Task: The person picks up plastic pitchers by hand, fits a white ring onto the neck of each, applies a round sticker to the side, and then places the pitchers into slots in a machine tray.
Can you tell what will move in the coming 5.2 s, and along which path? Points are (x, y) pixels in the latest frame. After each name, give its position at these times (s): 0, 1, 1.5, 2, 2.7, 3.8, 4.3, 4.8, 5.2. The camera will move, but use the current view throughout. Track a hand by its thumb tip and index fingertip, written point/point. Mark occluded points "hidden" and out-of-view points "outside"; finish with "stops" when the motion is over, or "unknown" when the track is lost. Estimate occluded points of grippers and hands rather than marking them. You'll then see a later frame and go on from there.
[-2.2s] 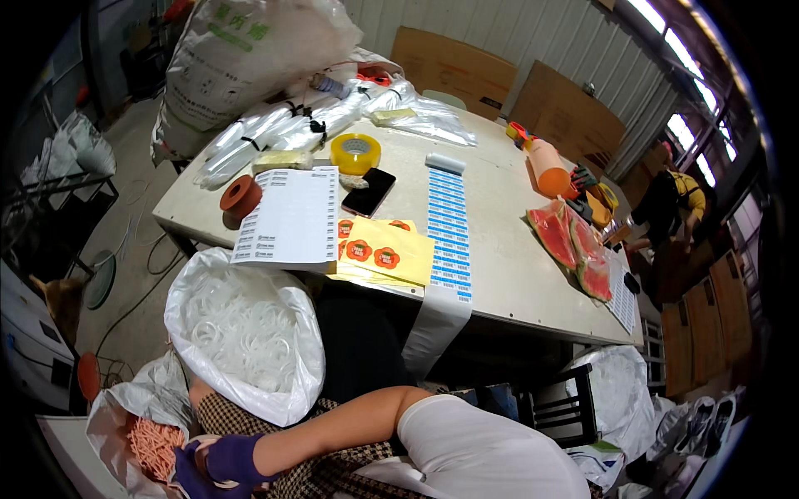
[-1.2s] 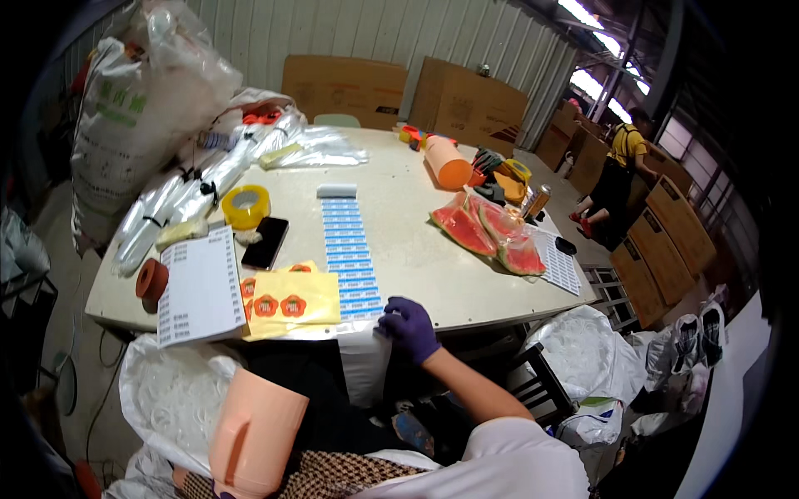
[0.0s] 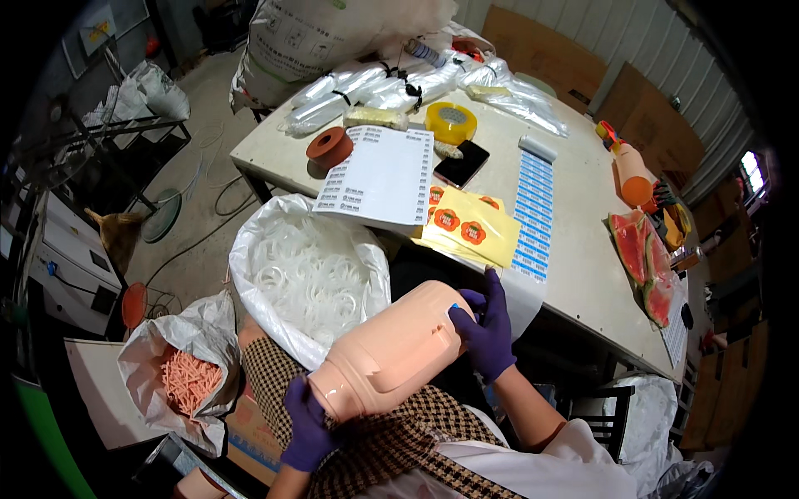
pink plastic pitcher: (393, 351) (308, 359) (315, 335) (328, 339) (328, 371) (344, 355) stops
orange flower-shaped sticker: (473, 232) (473, 232) (473, 232) (473, 232) (472, 223) (475, 232) (425, 283) (362, 344) (365, 351)
left hand: (355, 418)/(316, 383) (249, 308)/(266, 289) (262, 289)/(277, 275) (275, 287)/(292, 277) (259, 319)/(278, 306) (354, 267)/(376, 234) (465, 222)/(472, 196) (249, 315)/(236, 289) (275, 323)/(264, 301)
right hand: (456, 309)/(476, 279) (456, 227)/(467, 217) (460, 225)/(469, 219) (463, 228)/(467, 221) (477, 224)/(487, 211) (479, 231)/(483, 222) (502, 271)/(509, 264) (358, 328)/(353, 324) (358, 347)/(356, 326)

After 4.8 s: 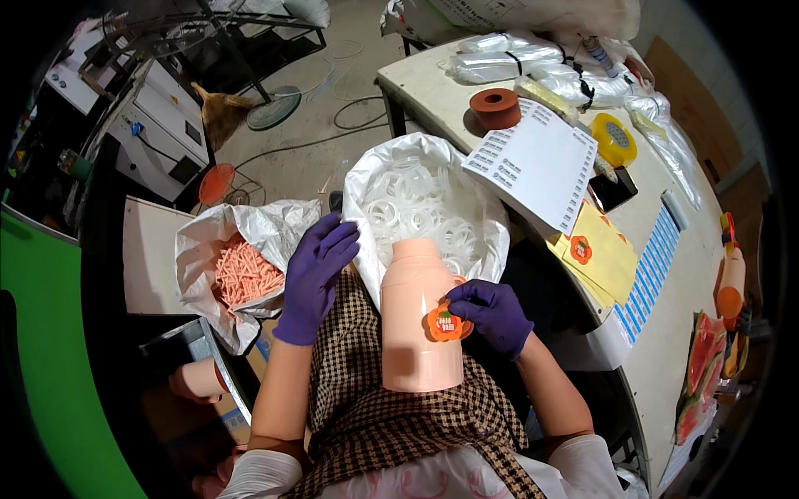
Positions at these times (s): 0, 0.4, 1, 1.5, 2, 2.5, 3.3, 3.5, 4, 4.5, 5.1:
pink plastic pitcher: (419, 319) (419, 319) (427, 319) (422, 322) (422, 322) (422, 322) (423, 333) (420, 334) (418, 333) (357, 335) (678, 207)
orange flower-shaped sticker: (446, 323) (443, 329) (437, 331) (434, 329) (434, 329) (434, 329) hidden hidden hidden (371, 365) hidden
small clear label with black text: hidden hidden hidden hidden hidden hidden (430, 322) (426, 319) (410, 320) hidden hidden
small knife with wrapped handle: (604, 170) (604, 170) (607, 169) (595, 194) (516, 189) (603, 191) (470, 328) (468, 326) (478, 308) (441, 259) (444, 261)
left hand: (346, 250)/(340, 214) (366, 263)/(362, 234) (413, 257)/(413, 237) (485, 207)/(492, 181) (496, 194)/(495, 189) (414, 216)/(409, 207) (425, 244)/(417, 249) (425, 245)/(416, 248) (401, 320)/(409, 250) (291, 281)/(316, 272) (411, 273)/(416, 272)
right hand: (452, 308)/(448, 300) (441, 324)/(448, 302) (615, 176)/(621, 165) (601, 179)/(602, 162) (519, 196)/(524, 186) (606, 212)/(602, 192) (468, 349)/(448, 328) (462, 346)/(435, 327) (481, 330)/(464, 295) (451, 316)/(447, 271) (661, 250)/(662, 234)

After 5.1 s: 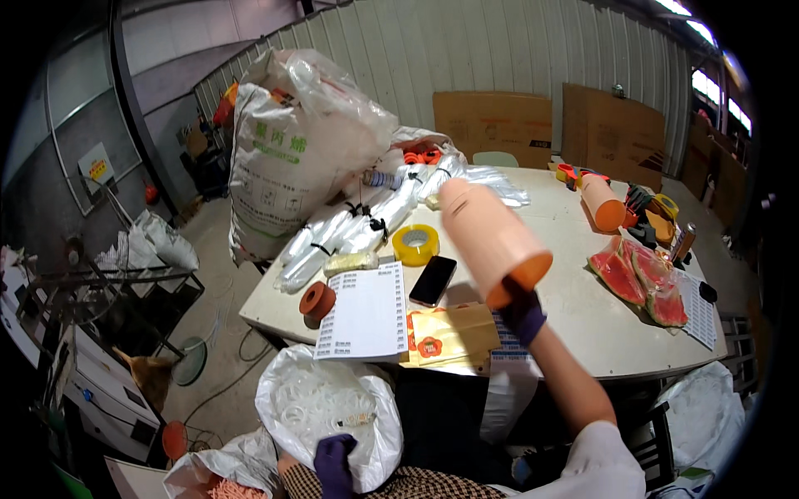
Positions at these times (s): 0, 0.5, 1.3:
pink plastic pitcher: (492, 240) (498, 197) hidden
left hand: (338, 441)/(342, 438) (397, 456)/(400, 450) (391, 447)/(369, 418)
right hand: (505, 280)/(501, 267) (439, 285)/(467, 255) (433, 317)/(437, 252)

